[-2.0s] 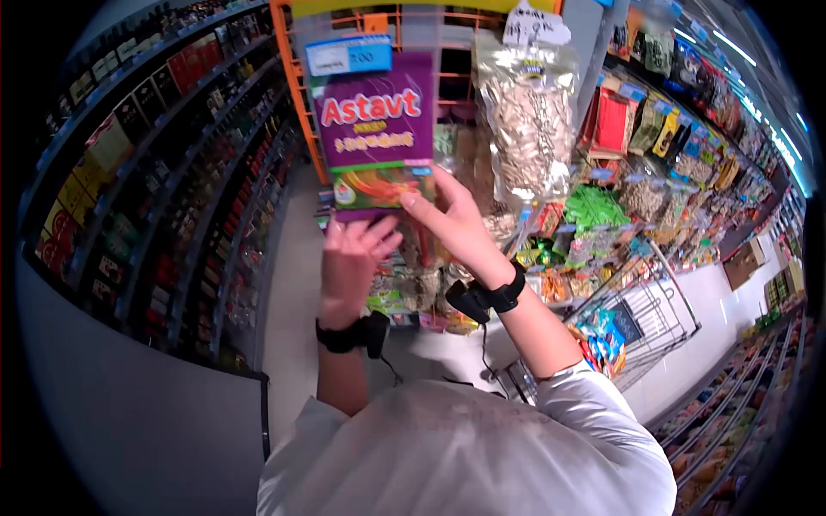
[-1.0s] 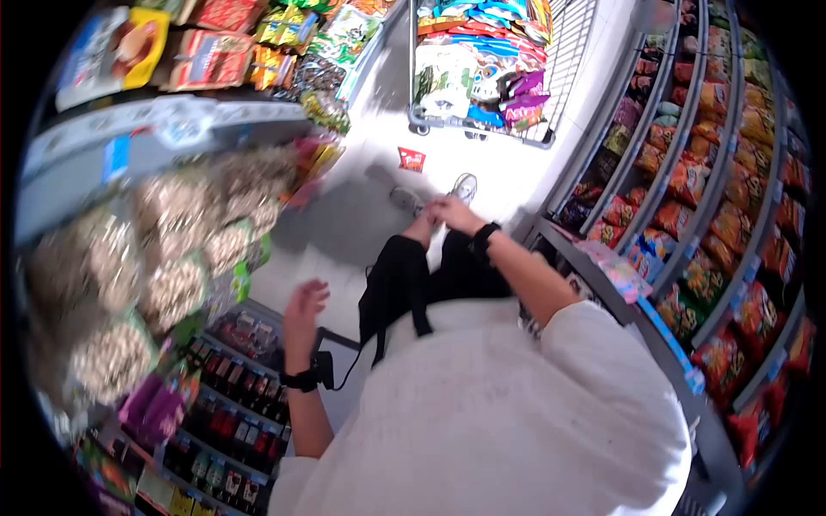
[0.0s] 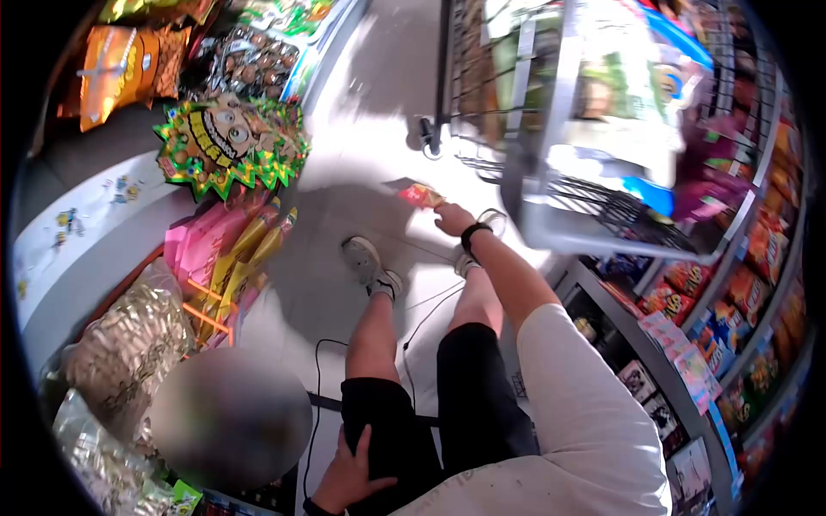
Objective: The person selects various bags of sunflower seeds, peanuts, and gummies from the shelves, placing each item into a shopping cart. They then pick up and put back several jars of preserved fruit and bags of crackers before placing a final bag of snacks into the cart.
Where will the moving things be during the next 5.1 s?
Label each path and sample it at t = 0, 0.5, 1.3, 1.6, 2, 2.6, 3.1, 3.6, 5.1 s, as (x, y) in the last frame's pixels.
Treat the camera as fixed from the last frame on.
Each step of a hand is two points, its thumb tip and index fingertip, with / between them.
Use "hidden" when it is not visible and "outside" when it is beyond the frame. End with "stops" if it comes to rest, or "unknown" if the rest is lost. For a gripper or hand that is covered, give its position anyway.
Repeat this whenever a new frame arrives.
red Trolli gummy bag: (419, 196) (586, 372) outside outside outside outside outside hidden hidden
left hand: (395, 478)/(363, 421) (371, 494)/(352, 457) unknown
right hand: (438, 219)/(437, 212) (598, 420)/(594, 408) unknown

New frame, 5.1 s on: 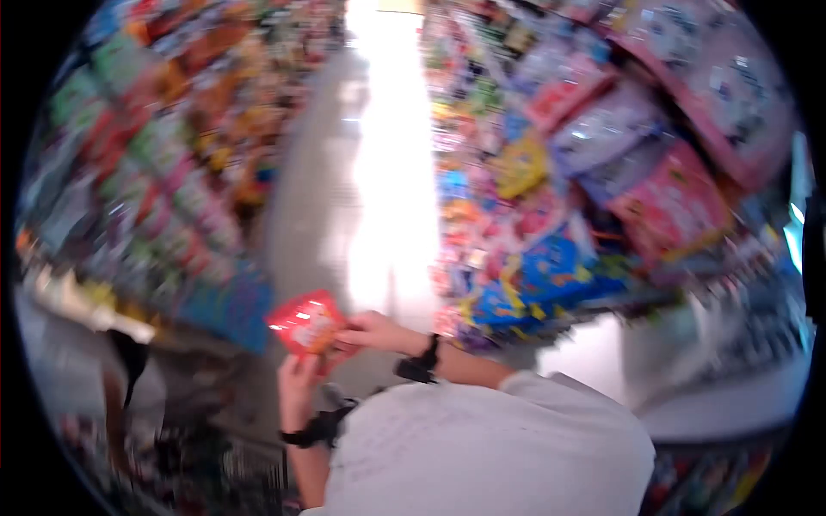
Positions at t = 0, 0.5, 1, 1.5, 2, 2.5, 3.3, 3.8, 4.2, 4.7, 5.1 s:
red Trolli gummy bag: (308, 328) (353, 233) (369, 164) (370, 165) (384, 197) (428, 215) (395, 177) (390, 184) (437, 241) (433, 308) (446, 269)
left hand: (314, 352)/(318, 347) (330, 241)/(339, 241) (343, 169)/(354, 170) (360, 156)/(360, 169) (379, 175)/(377, 186) (412, 195)/(426, 203) (406, 161)/(410, 175) (398, 176)/(395, 180) (431, 218)/(436, 232) (423, 285)/(431, 295) (429, 250)/(434, 259)
right hand: (340, 334)/(334, 336) (374, 229)/(368, 232) (391, 154)/(385, 158) (379, 161)/(386, 168) (403, 213)/(404, 211) (434, 227)/(439, 219) (419, 170)/(421, 174) (381, 178)/(390, 181) (418, 259)/(434, 258) (426, 320)/(441, 317) (427, 283)/(440, 279)

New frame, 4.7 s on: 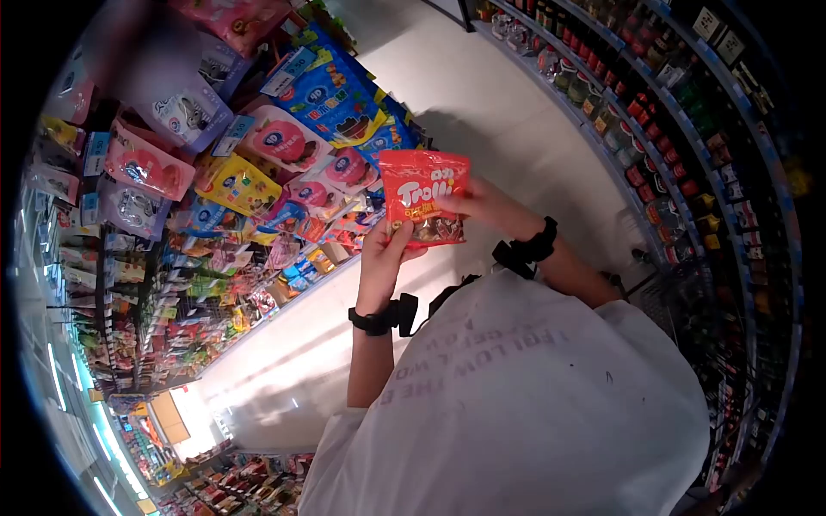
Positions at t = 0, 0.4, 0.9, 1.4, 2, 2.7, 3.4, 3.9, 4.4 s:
red Trolli gummy bag: (425, 197) (377, 209) (319, 20) (220, 11) (226, 14) (226, 4) outside outside outside
left hand: (407, 219)/(412, 207) (367, 236)/(374, 227) (290, 315)/(314, 298) (281, 321)/(300, 304) (166, 174)/(160, 138) (179, 21)/outside (197, 29)/outside (201, 43)/outside (195, 23)/outside
right hand: (441, 195)/(429, 186) (402, 218)/(392, 210) outside outside outside outside outside outside outside

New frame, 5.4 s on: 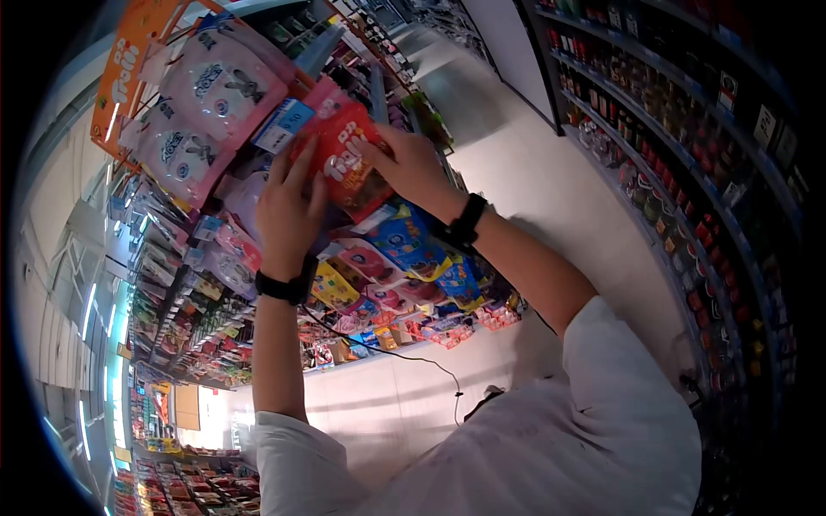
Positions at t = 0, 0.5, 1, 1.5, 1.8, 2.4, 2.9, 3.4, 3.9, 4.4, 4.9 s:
red Trolli gummy bag: (348, 160) (328, 165) (325, 169) (412, 289) (382, 303) (495, 246) (626, 138) (507, 120) (484, 125) (472, 119) (473, 152)
left hand: (317, 170)/(315, 134) (269, 162)/(262, 144) (276, 171)/(266, 147) (356, 308)/(339, 274) (382, 311)/(366, 274) (483, 252)/(476, 242) (615, 130)/(613, 131) (506, 126)/(504, 133) (509, 217)/(511, 228) (510, 312)/(511, 327) (432, 348)/(426, 363)
right hand: (360, 142)/(371, 140) (337, 149)/(345, 137) (321, 144)/(332, 130) (416, 265)/(426, 258) (385, 303)/(392, 284) (508, 243)/(498, 226) (630, 137)/(630, 132) (512, 118)/(508, 118) (487, 117)/(484, 122) (472, 112)/(469, 117) (475, 145)/(468, 149)

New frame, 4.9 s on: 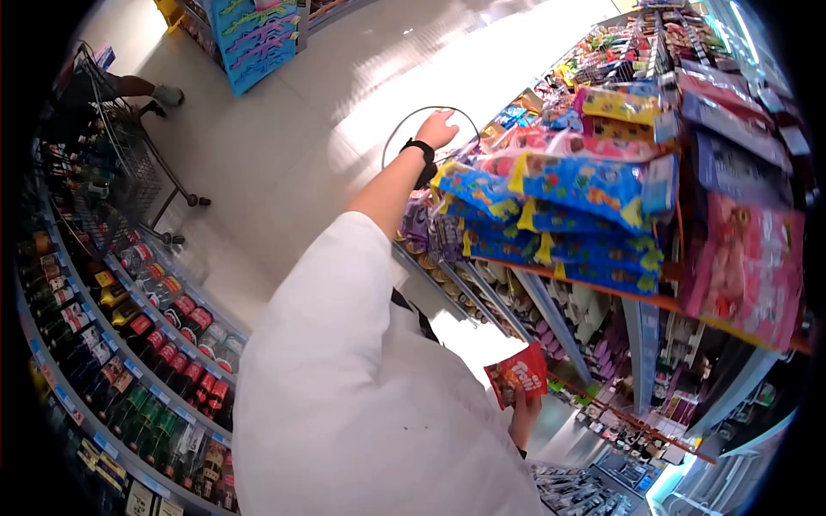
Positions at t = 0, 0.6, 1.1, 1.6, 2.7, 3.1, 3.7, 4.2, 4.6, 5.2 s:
red Trolli gummy bag: (519, 374) (502, 374) (479, 357) (482, 424) (564, 433) (615, 401) (634, 433) (659, 428) stops
left hand: (456, 124)/(452, 107) (355, 184)/(351, 186) (307, 333)/(303, 337) (413, 349)/(407, 343) (525, 389)/(519, 385) (563, 416)/(559, 413) (627, 436)/(634, 433) (652, 428)/(652, 430) (651, 420)/(640, 423) (651, 423)/(646, 423)
right hand: (520, 383)/(526, 375) (502, 380)/(504, 375) (482, 363)/(485, 359) (483, 430)/(482, 427) (564, 435)/(564, 434) (613, 406)/(615, 402) (637, 432)/(641, 432) (639, 424)/(639, 427) (636, 403)/(635, 404) (625, 390)/(622, 389)

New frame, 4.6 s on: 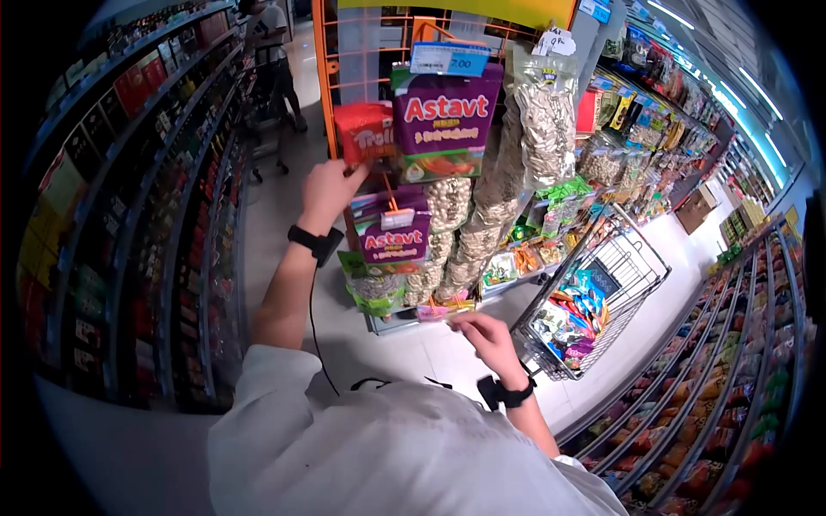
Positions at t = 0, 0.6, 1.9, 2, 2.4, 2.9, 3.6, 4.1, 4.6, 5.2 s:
metal shopping cart with snacks: (591, 299) (591, 299) (588, 311) (589, 311) (581, 323) (560, 350) (512, 404) (470, 414) (430, 409) (426, 389)
left hand: (372, 159)/(352, 173) (363, 151)/(355, 156) (231, 419)/(240, 422) (241, 431)/(248, 433) (282, 421)/(288, 423) (282, 348)/(289, 353) (278, 369)/(282, 370) (217, 351)/(226, 353) (198, 325)/(205, 330) (195, 242)/(202, 246)
right hand: (463, 324)/(455, 319) (477, 350)/(470, 347) (553, 364)/(556, 358) (554, 367)/(557, 360) (533, 386)/(541, 381) (487, 411)/(504, 402) (444, 461)/(451, 457) (397, 439)/(402, 445) (365, 425)/(371, 435) (336, 404)/(341, 407)

